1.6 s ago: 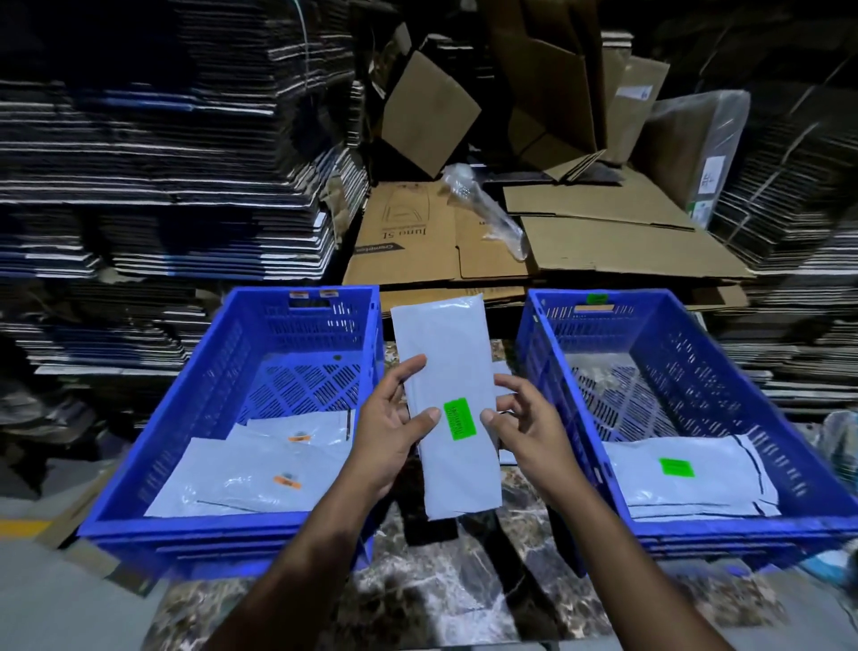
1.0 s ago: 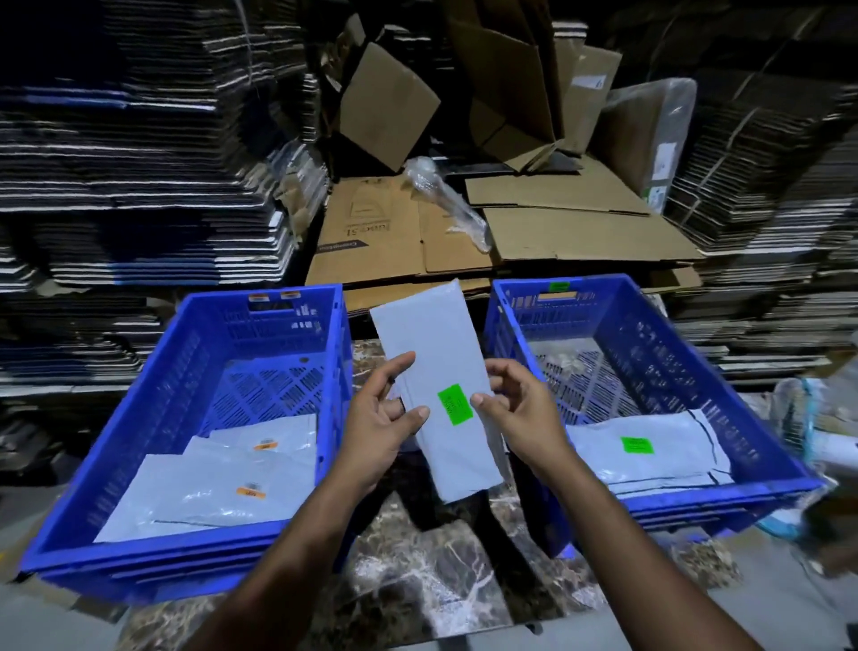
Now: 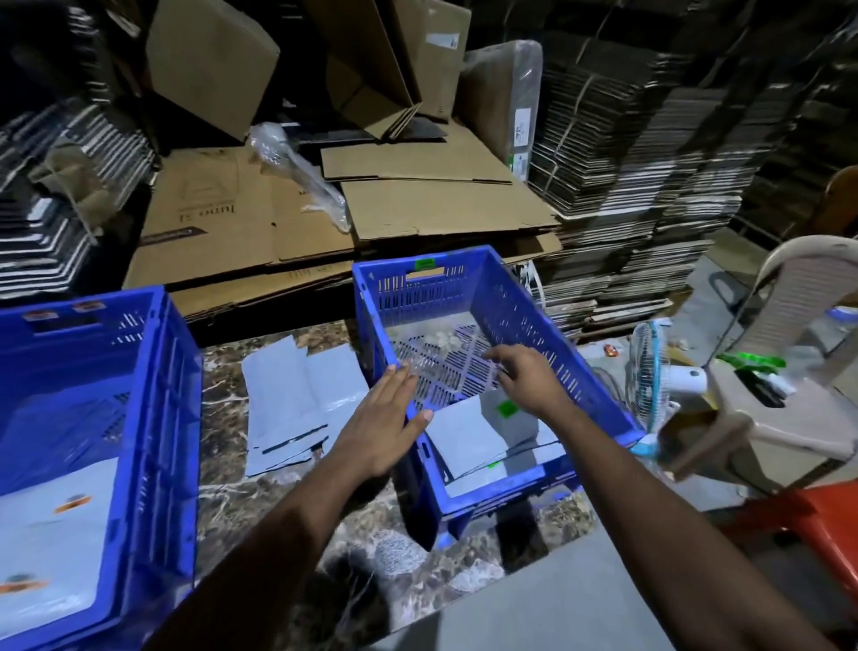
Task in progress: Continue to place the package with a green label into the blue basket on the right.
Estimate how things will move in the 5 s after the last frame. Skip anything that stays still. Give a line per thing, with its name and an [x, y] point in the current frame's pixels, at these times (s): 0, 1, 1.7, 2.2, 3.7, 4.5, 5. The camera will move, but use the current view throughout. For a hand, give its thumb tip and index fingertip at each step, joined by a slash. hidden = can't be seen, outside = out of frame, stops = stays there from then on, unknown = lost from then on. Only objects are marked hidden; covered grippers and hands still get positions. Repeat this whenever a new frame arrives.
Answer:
white package with orange label: [279, 389] [267, 390] [224, 370] [242, 401] [47, 495] stops
white package with orange label and black stripe: hidden hidden hidden hidden [241, 391] [231, 415] [217, 414]
left hand: [429, 409]/[414, 369] [190, 432]/[157, 395] [147, 383]/[198, 384] [224, 424]/[172, 367] [149, 421]/[138, 384] [193, 418]/[170, 370] [235, 419]/[244, 398]
right hand: [499, 372]/[484, 356] [288, 415]/[293, 406] [275, 390]/[251, 379] [269, 390]/[284, 350] [262, 406]/[270, 389] [296, 362]/[290, 368] [292, 382]/[293, 369]

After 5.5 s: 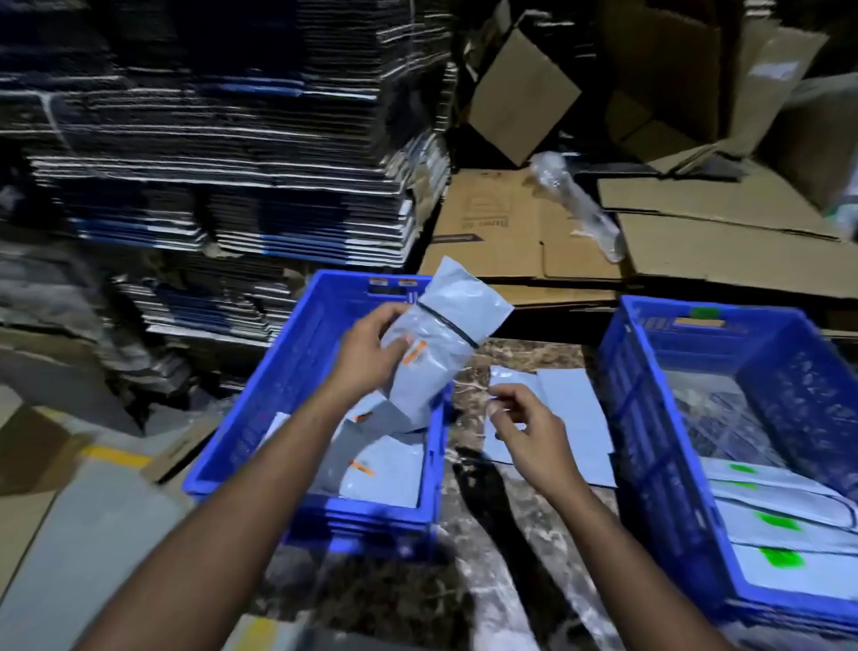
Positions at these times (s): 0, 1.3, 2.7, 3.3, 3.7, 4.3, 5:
white package with orange label and black stripe: [432, 342] [367, 410] [367, 410] [367, 410] hidden hidden hidden
white package with orange label: [512, 403] [513, 401] [576, 396] [368, 346] [382, 407] [368, 407] [368, 407]
white package with green label and dark seal: [574, 416] [574, 416] [574, 416] [574, 416] [574, 416] [574, 401] [586, 399]
left hand: [408, 344]/[416, 320] [470, 416]/[449, 374] [529, 415]/[536, 367] [336, 339]/[371, 327] [344, 414]/[375, 403] [487, 415]/[471, 373] [489, 416]/[469, 373]
right hand: [490, 408]/[487, 397] [493, 465]/[481, 436] [576, 447]/[589, 390] [417, 466]/[437, 420] [415, 468]/[434, 419] [554, 456]/[557, 431] [578, 423]/[576, 406]

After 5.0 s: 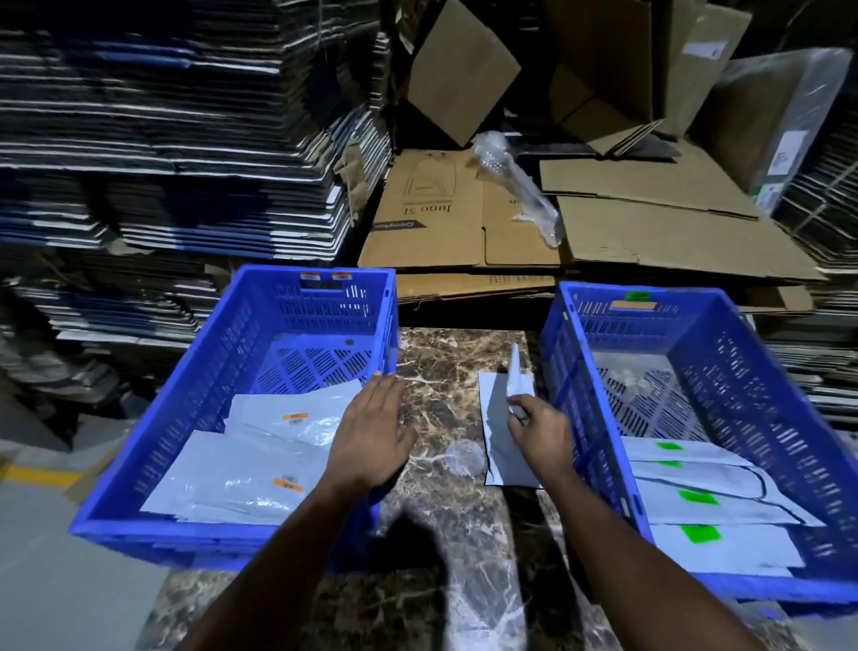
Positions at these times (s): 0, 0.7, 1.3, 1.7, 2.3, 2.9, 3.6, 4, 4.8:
white package with green label and dark seal: [519, 392] [497, 425] [628, 384] [737, 499] [727, 533] [727, 533] [727, 533] [727, 533] hidden
white package with green label: [504, 443] [504, 443] [504, 443] [504, 443] [504, 443] [510, 417] [472, 396] [513, 393] [696, 517]
left hand: [419, 418]/[399, 374] [467, 445]/[461, 423] [542, 436]/[544, 409] [634, 472]/[619, 422] [565, 449]/[551, 401] [409, 420]/[396, 383] [452, 421]/[421, 356] [479, 423]/[447, 353] [647, 499]/[635, 442]
right hand: [513, 416]/[512, 398] [551, 396]/[572, 360] [648, 426]/[648, 387] [752, 468]/[727, 466] [662, 412]/[645, 404] [496, 487]/[494, 462] [501, 464]/[521, 467] [523, 447]/[526, 418] [722, 493]/[693, 502]

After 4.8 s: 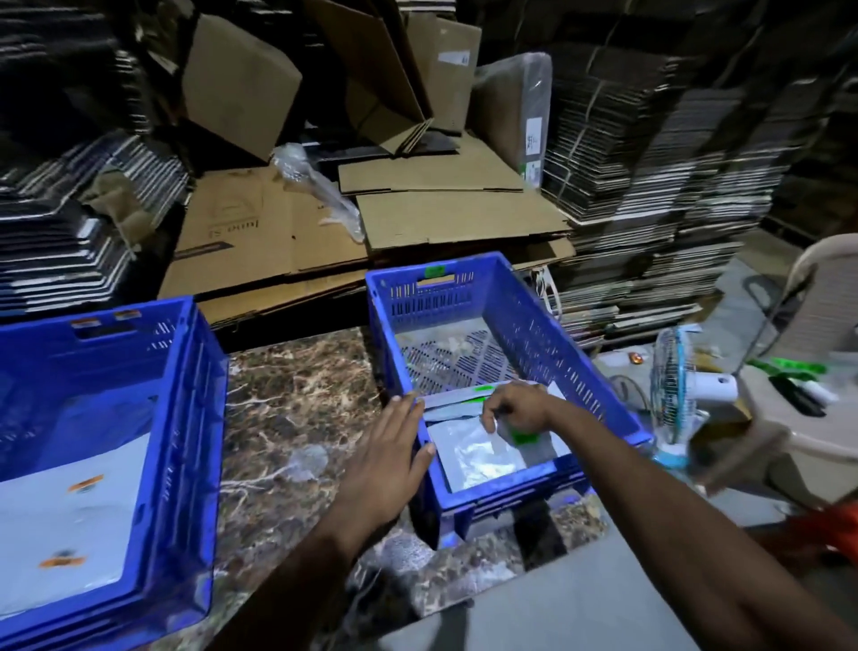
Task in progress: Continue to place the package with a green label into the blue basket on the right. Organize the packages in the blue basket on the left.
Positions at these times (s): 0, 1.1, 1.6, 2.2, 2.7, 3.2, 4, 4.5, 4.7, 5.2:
white package with orange label: [80, 483] [80, 483] [80, 483] [80, 483] [80, 483] [246, 462] [249, 475] [206, 409] [209, 425] [165, 409]
white package with green label: [496, 443] [517, 439] stops
blue plastic basket with orange stickers: [87, 470] [87, 470] [112, 467] [236, 448] [250, 455] stops
left hand: [432, 440]/[420, 395] [112, 540]/[108, 494] outside [26, 567]/[47, 487] [106, 533]/[125, 507] [171, 466]/[182, 451] [234, 502]/[243, 479] [160, 434]/[145, 420] [160, 451]/[136, 403] [134, 433]/[128, 379]
right hand: [509, 415]/[491, 431] [199, 531]/[188, 486] [134, 513]/[147, 460] [303, 499]/[299, 442] [211, 538]/[237, 492] [224, 496]/[231, 478] [261, 467]/[256, 459] [223, 433]/[253, 392] [209, 437]/[212, 424] [153, 445]/[175, 380]

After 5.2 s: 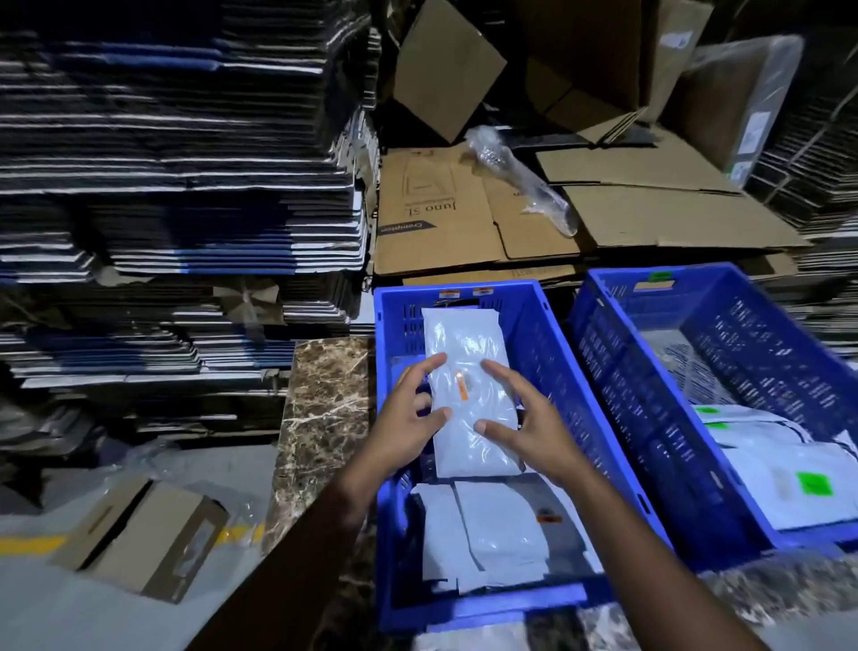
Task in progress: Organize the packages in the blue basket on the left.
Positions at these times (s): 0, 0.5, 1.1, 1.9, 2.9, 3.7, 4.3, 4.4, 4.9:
white package with orange label and black stripe: hidden hidden hidden hidden hidden [489, 400] [472, 379] stops
white package with orange label: [469, 389] [419, 395] [414, 387] [415, 386] [421, 392] stops
left hand: [449, 408]/[446, 356] [413, 370]/[390, 336] [403, 369]/[389, 334] [406, 368]/[387, 344] [409, 374]/[387, 334] [407, 371]/[388, 333] [406, 373]/[389, 342] [407, 371]/[390, 345] [404, 380]/[392, 345]
right hand: [474, 424]/[486, 363] [419, 406]/[429, 375] [397, 404]/[398, 374] [398, 388]/[402, 360] [471, 433]/[474, 429] [491, 384]/[501, 366] [444, 375]/[449, 354] [443, 377]/[450, 352] [446, 380]/[451, 359]

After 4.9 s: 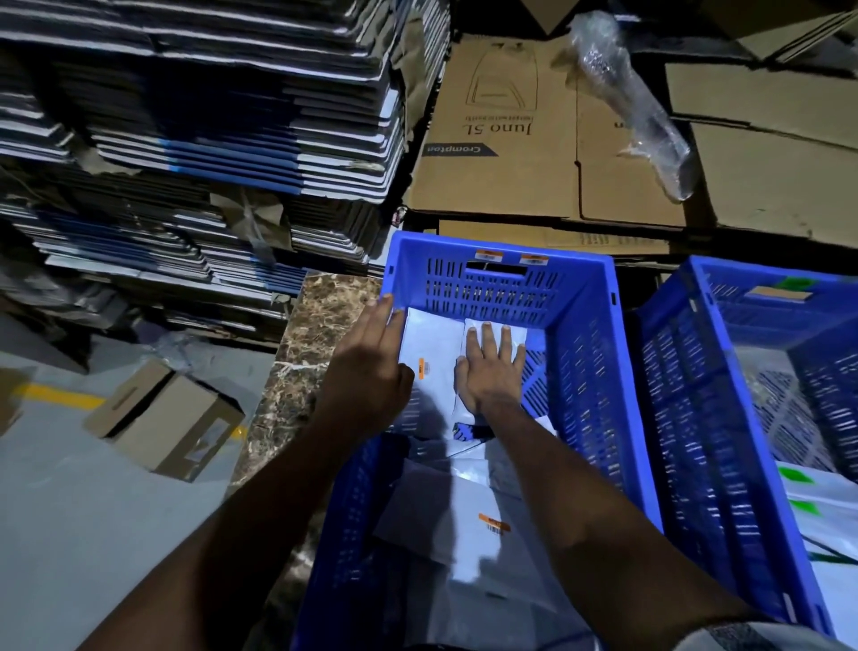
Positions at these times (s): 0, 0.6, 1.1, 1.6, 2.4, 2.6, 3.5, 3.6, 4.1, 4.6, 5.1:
glossy white package with orange label: [469, 529] [469, 529] [469, 529] [469, 529] [469, 529] [469, 529] [469, 516] [470, 497] [471, 405] [428, 375] [427, 371]
left hand: [401, 365]/[397, 315] [408, 356]/[396, 298] [407, 368]/[396, 311] [415, 368]/[396, 311] [412, 363]/[395, 315] [410, 360]/[393, 303] stops
right hand: [464, 358]/[476, 331] [472, 363]/[487, 335] [467, 369]/[482, 340] [462, 360]/[473, 330] [472, 375]/[487, 344] [469, 372]/[487, 342] [483, 488]/[503, 466] [484, 463]/[500, 444] [479, 377]/[497, 344] [429, 370]/[443, 345] [416, 344]/[421, 314]

